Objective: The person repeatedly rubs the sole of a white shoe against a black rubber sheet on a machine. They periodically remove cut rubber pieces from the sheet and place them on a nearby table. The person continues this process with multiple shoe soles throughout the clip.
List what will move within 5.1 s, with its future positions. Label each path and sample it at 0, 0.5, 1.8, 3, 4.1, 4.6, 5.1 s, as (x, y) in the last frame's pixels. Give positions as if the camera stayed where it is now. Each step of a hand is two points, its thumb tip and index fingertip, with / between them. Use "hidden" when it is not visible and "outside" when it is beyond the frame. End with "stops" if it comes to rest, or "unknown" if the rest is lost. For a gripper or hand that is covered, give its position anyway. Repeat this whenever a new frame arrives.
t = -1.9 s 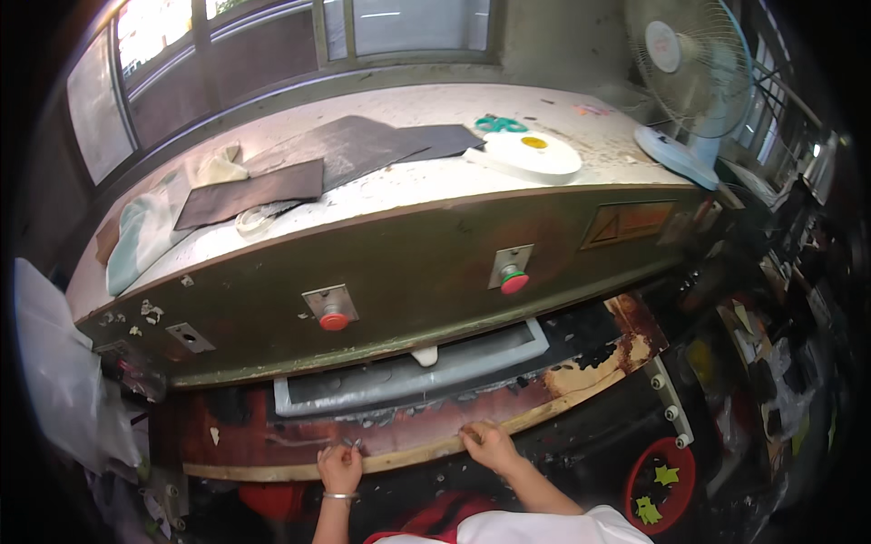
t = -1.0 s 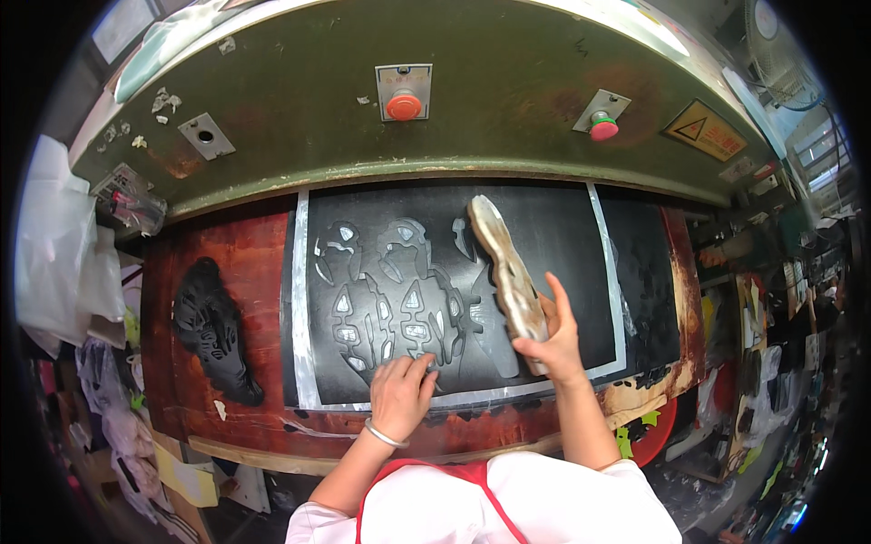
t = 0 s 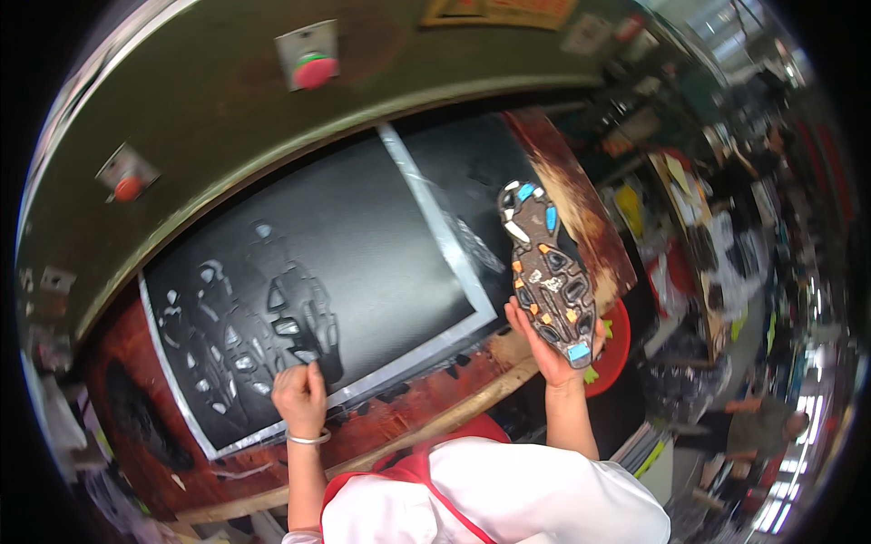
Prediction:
white sole-shaped cutting die: (547, 272) (554, 287) (372, 301) (311, 189) (359, 294) (389, 228) (380, 224)
black rubber sheet: (320, 279) (320, 279) (320, 279) (320, 279) (303, 319) (301, 320) (299, 328)
red wooden sliding tray: (381, 415) (381, 415) (364, 434) (313, 319) (356, 459) stops
left hand: (312, 364)/(309, 384) (305, 363)/(304, 381) (336, 466)/(332, 472) (255, 358)/(248, 352) (342, 409)/(321, 372) (382, 395)/(371, 352) (359, 395)/(349, 356)
right hand: (602, 319)/(546, 274) (605, 319)/(551, 286) (398, 332)/(422, 279) (340, 304)/(337, 299) (377, 375)/(390, 286) (384, 309)/(407, 227) (379, 287)/(396, 212)

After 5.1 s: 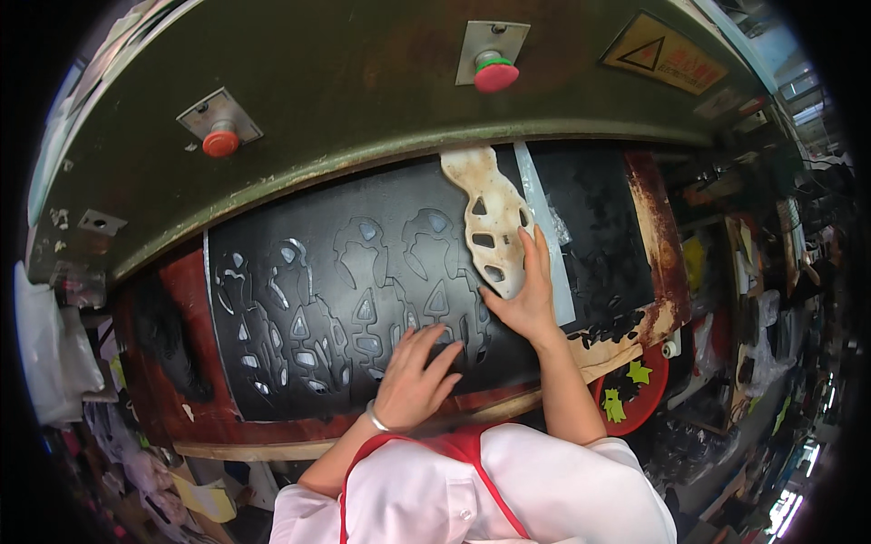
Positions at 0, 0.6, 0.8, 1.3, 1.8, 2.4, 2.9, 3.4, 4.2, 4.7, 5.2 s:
white sole-shaped cutting die: (493, 218) (477, 179) (477, 179) (477, 179) (493, 229) (548, 224) (643, 301) (632, 324) stops
black rubber sheet: (374, 286) (354, 263) (354, 263) (354, 263) (354, 263) (384, 283) (387, 285) (408, 270) (430, 297) (422, 279) (402, 291)
red wooden sliding tray: (401, 415) (374, 330) (370, 313) (392, 310) (411, 415) (433, 435) stops
bunch of black cut rubber pieces: hidden hidden hidden hidden hidden (500, 254) (500, 254) (496, 250) (412, 294) (412, 256) (358, 290)
left hand: (452, 374)/(456, 340) (355, 334)/(356, 321) (342, 320)/(341, 311) (355, 341)/(350, 335) (402, 417)/(397, 416) (439, 371)/(432, 339) (462, 358)/(463, 327) (523, 311)/(526, 296) (428, 264)/(448, 245) (352, 209)/(380, 215) (369, 357)/(382, 340)
right hand: (487, 280)/(524, 221) (479, 93)/(562, 71) (461, 107)/(559, 85) (448, 321)/(453, 308) (498, 306)/(525, 262) (558, 281)/(578, 227) (624, 346)/(654, 315) (571, 365)/(591, 352) (517, 418)/(517, 386) (498, 382)/(476, 374) (443, 411)/(436, 393)

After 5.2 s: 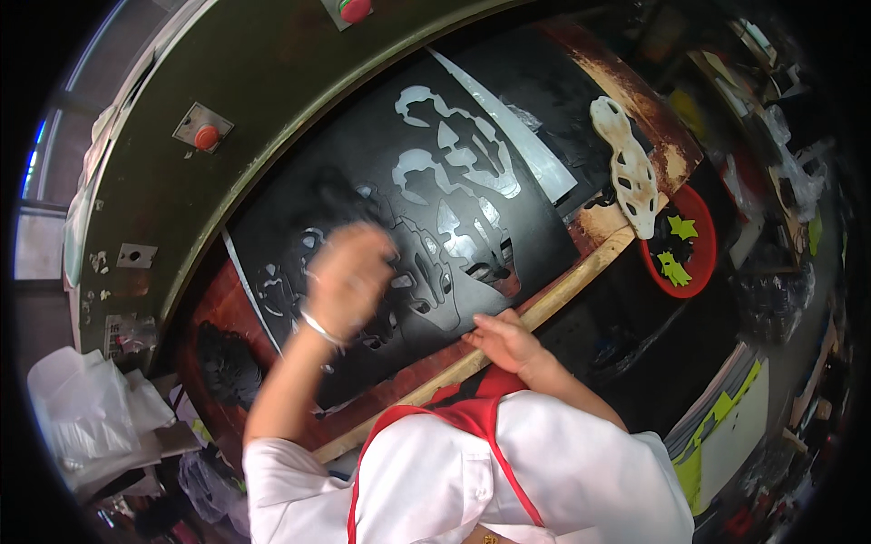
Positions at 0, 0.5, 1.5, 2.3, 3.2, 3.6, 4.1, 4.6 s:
black rubber sheet: (401, 224) (402, 233) (391, 255) (380, 267) (399, 289) (369, 255) (409, 243) (389, 256)
bunch of black cut rubber pieces: (347, 218) (255, 204) (171, 275) (262, 344) (248, 357) (326, 352) (315, 381) (177, 438)
left hand: (375, 267)/(378, 245) (167, 195)/(184, 183) (112, 297)/(124, 285) (234, 352)/(250, 339) (241, 355)/(249, 345) (367, 331)/(381, 322) (299, 362)/(318, 347) (115, 454)/(118, 437)
right hand: (478, 312)/(467, 299) (481, 294)/(456, 295) (443, 337)/(424, 340) (402, 375)/(398, 368) (456, 375)/(457, 372) (377, 334)/(390, 317) (392, 318)/(400, 321) (386, 314)/(414, 317)

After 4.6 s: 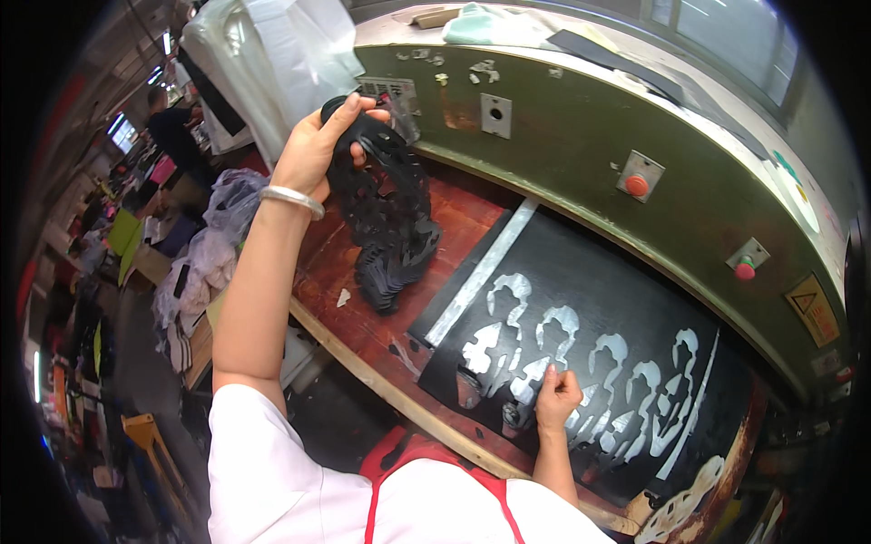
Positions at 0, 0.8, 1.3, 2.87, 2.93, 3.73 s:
black rubber sheet: (585, 347) (544, 317) (535, 295) (493, 300) (495, 301) hidden
bunch of black cut rubber pieces: (378, 184) (383, 130) (408, 243) (387, 270) stops
translucent plastic bag: hidden hidden hidden (240, 152) (240, 152) (251, 246)
left hand: (355, 98)/(371, 104) (374, 103)/(379, 99) (430, 277)/(439, 264) (273, 182)/(270, 180) (255, 182)/(247, 179) (302, 333)/(295, 312)
right hand: (549, 365)/(553, 388) (510, 345)/(503, 361) (448, 306)/(450, 313) (449, 306)/(455, 300) (447, 310)/(452, 304) (323, 301)/(327, 296)

